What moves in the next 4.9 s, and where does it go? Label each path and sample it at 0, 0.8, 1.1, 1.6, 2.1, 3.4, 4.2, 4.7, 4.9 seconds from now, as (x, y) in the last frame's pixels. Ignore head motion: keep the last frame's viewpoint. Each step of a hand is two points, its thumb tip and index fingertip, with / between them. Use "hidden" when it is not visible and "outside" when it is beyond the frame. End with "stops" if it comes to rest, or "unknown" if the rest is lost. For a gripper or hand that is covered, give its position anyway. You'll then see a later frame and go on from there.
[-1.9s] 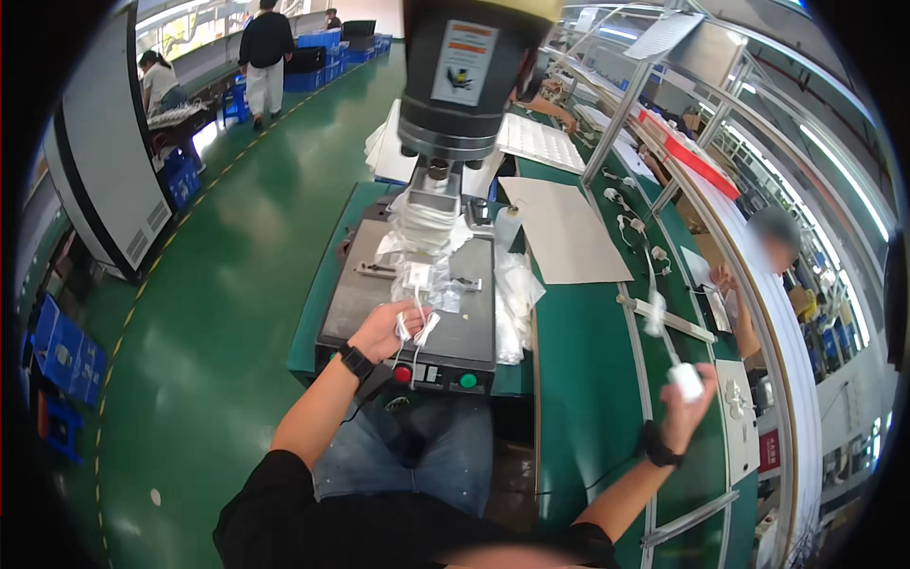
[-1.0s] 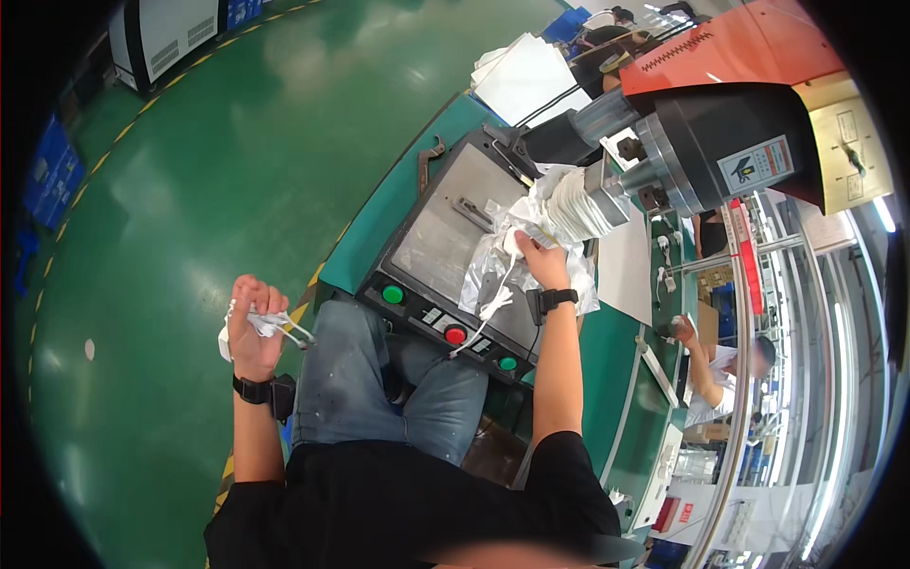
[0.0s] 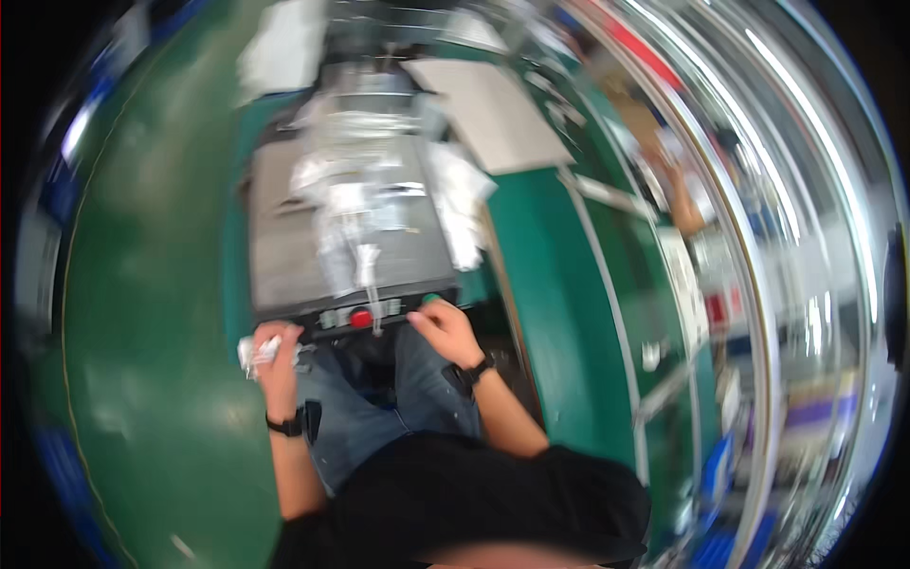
white charger with cable: (250, 353) (286, 308) (285, 294) (301, 266) (193, 476) (231, 380) (267, 304) (277, 294) (280, 296)
white charger with cable: (346, 199) (346, 199) (346, 199) (339, 229) (164, 467) (252, 354) (295, 270) (291, 260) (295, 255)
white charger with cable: (651, 356) (649, 358) (670, 322) (583, 250) (345, 191) (354, 204) stops
white charger with cable: hidden hidden hidden hidden hidden (692, 286) (619, 268) (647, 257) (526, 245)
left hand: (289, 329)/(288, 336) (309, 295)/(306, 271) (337, 253)/(330, 234) (336, 285)/(349, 240) (228, 444)/(199, 395) (258, 334)/(265, 332) (321, 250)/(320, 248) (336, 227)/(346, 228) (332, 221)/(349, 222)
right hand: (414, 317)/(420, 322) (645, 345)/(653, 360) (659, 314)/(663, 313) (575, 263)/(563, 250) (357, 197)/(364, 192) (553, 236)/(566, 246) (620, 275)/(627, 269) (622, 272)/(638, 239) (529, 266)/(513, 258)

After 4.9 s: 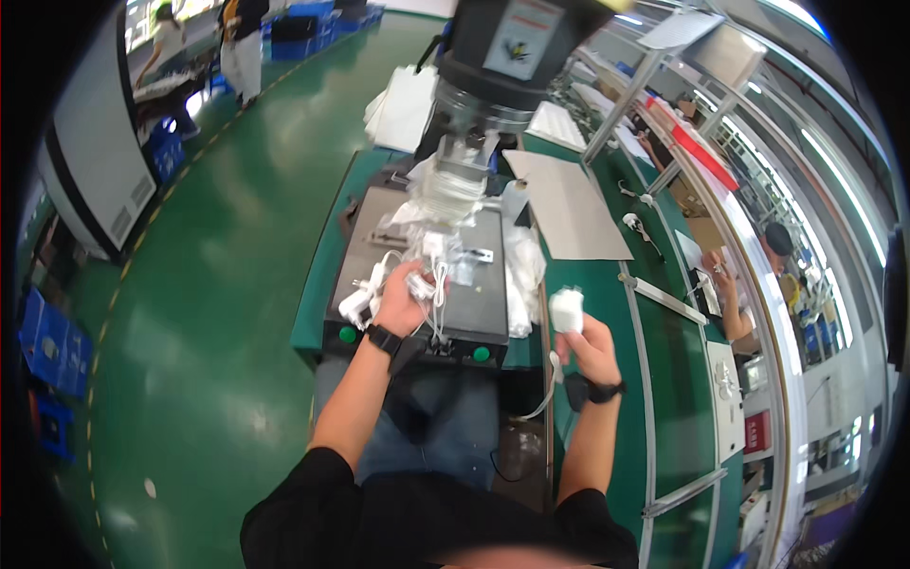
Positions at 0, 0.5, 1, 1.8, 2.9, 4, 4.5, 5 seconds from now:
white charger with cable: (354, 306) (278, 313) (253, 379) (293, 354) (719, 430) outside stops
white charger with cable: (378, 276) (274, 305) (268, 354) (320, 339) (717, 430) outside stops
white charger with cable: (434, 246) (216, 268) (224, 337) (293, 332) (716, 429) outside stops
white charger with cable: (567, 310) (446, 247) (434, 247) (425, 247) (425, 247) (425, 247) (439, 249) (410, 294)
white charger with cable: hidden hidden hidden hidden (680, 388) (648, 367) (710, 351) (540, 313)
left hand: (416, 260)/(430, 266) (249, 294)/(270, 250) (261, 351)/(263, 307) (349, 339)/(341, 334) (466, 394)/(482, 385) (386, 274)/(390, 274) (439, 284)/(441, 267) (410, 326)/(410, 282)
right hand: (568, 332)/(557, 324) (453, 259)/(459, 249) (430, 267)/(441, 246) (440, 361)/(449, 362) (706, 479)/(712, 472) (642, 366)/(656, 367) (710, 354)/(720, 340) (533, 320)/(531, 299)

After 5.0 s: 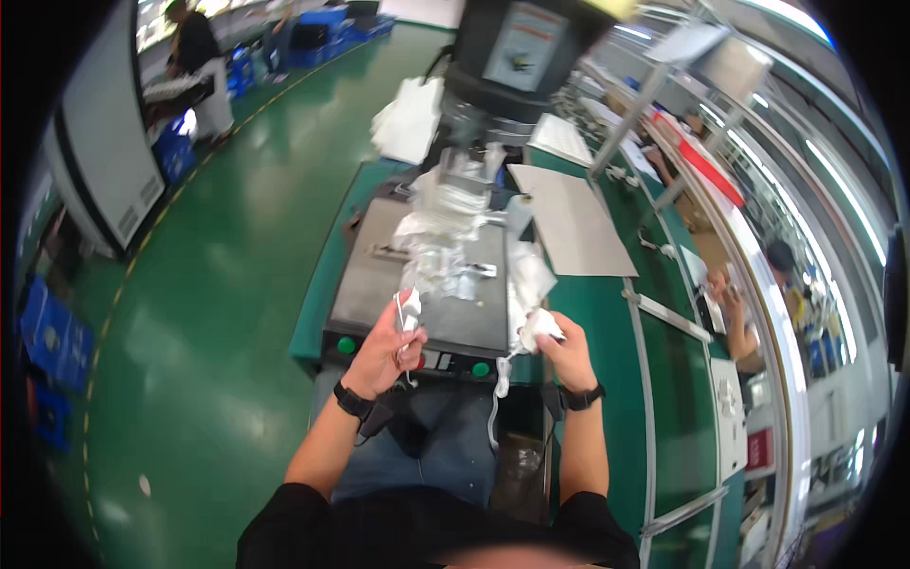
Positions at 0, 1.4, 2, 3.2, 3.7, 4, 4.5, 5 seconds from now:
white charger with cable: (409, 306) (309, 371) (335, 366) (347, 318) (344, 314) (350, 316) (267, 363) (278, 395)
white charger with cable: (540, 329) (432, 261) (432, 261) (432, 261) (432, 261) (417, 289) (272, 337) (273, 375)
white charger with cable: hidden hidden hidden (674, 424) (667, 393) (721, 373) (475, 291) (442, 259)
left hand: (408, 338)/(410, 294) (336, 339)/(352, 348) (380, 341)/(382, 347) (420, 306)/(406, 301) (405, 287)/(404, 292) (392, 287)/(413, 274) (302, 346)/(322, 337) (319, 374)/(322, 384)
right hand: (533, 335)/(532, 314) (478, 370)/(479, 377) (430, 364)/(435, 354) (705, 421)/(703, 427) (650, 391)/(666, 390) (710, 370)/(725, 364) (478, 303)/(481, 283) (447, 258)/(457, 257)

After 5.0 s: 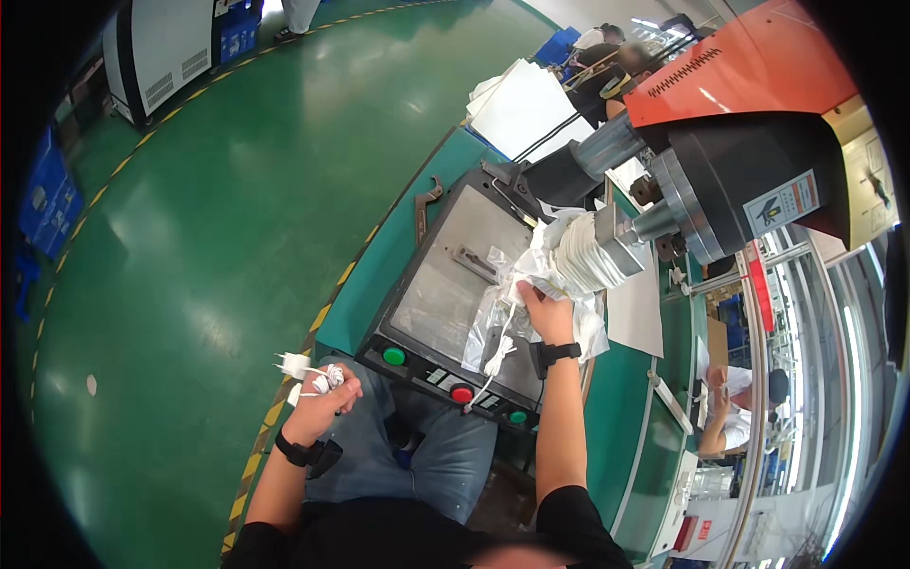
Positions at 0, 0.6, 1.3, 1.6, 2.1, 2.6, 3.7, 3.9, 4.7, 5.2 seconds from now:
white charger with cable: (297, 394) (341, 372) (345, 377) (345, 366) (423, 319) (407, 337) (413, 353) (415, 355) (413, 345) (434, 343)
white charger with cable: (294, 366) (352, 334) (351, 332) (358, 358) (421, 317) (466, 286) (473, 290) (475, 292) (473, 287) (482, 287)
white charger with cable: hidden hidden hidden hidden hidden hidden (656, 536) (656, 536) (635, 547) (710, 523)
left hand: (354, 381)/(352, 392) (410, 361)/(407, 369) (407, 354)/(404, 361) (384, 353)/(384, 335) (452, 320)/(453, 314) (486, 329)/(472, 306) (492, 338)/(476, 312) (495, 339)/(478, 314) (496, 343)/(477, 328) (512, 325)/(514, 322)
right hand: (522, 287)/(529, 288) (531, 414)/(522, 422) (503, 414)/(504, 417) (515, 426)/(514, 425) (604, 483)/(610, 475) (680, 475)/(672, 473) (643, 438)/(635, 441) (645, 441)/(636, 444) (635, 532)/(630, 542) (702, 520)/(696, 515)

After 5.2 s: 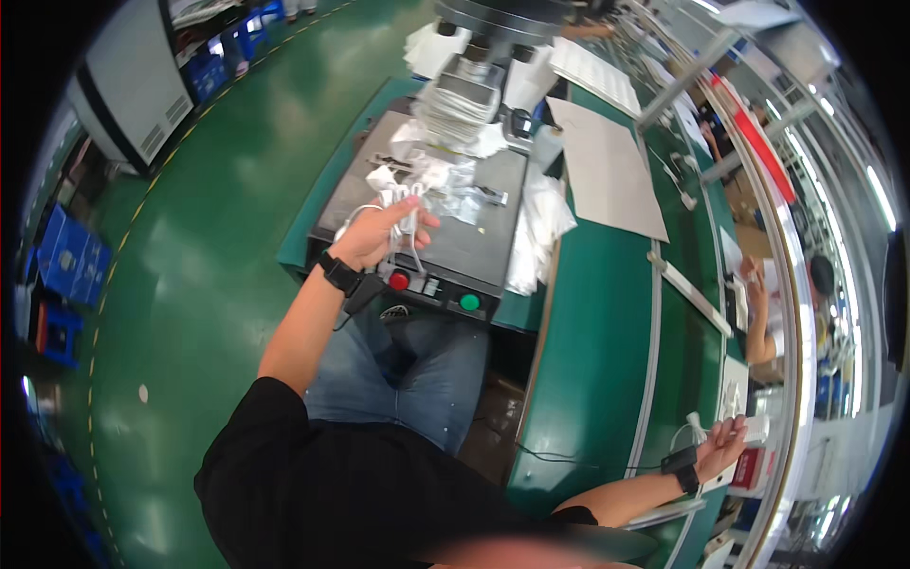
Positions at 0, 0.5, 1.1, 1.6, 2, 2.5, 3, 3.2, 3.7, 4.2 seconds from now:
white charger with cable: (346, 236) (216, 264) (233, 293) (281, 310) (278, 314) (245, 260) (319, 243) (333, 236) (335, 244) (334, 251)
white charger with cable: (381, 179) (225, 262) (245, 287) (287, 296) (284, 299) (269, 222) (331, 219) (346, 210) (341, 221) (340, 224)
white charger with cable: (431, 174) (248, 204) (233, 270) (292, 281) (286, 284) (278, 213) (345, 207) (362, 202) (352, 208) (354, 211)
white charger with cable: (752, 430) (483, 208) (435, 174) stops
left hand: (413, 202)/(426, 204) (236, 278)/(248, 234) (261, 275)/(275, 282) (338, 258)/(341, 258) (330, 258)/(332, 260) (292, 219)/(309, 205) (405, 220)/(392, 216) (426, 217)/(409, 215) (427, 235)/(407, 226) (423, 232)/(408, 230)
right hand: (745, 428)/(736, 422) (510, 223)/(501, 237) (428, 194)/(445, 187) (468, 293)/(469, 303) (434, 325)/(446, 317) (411, 327)/(417, 313) (566, 322)/(574, 303) (600, 319)/(606, 304) (598, 291)/(595, 284) (636, 290)/(630, 288)

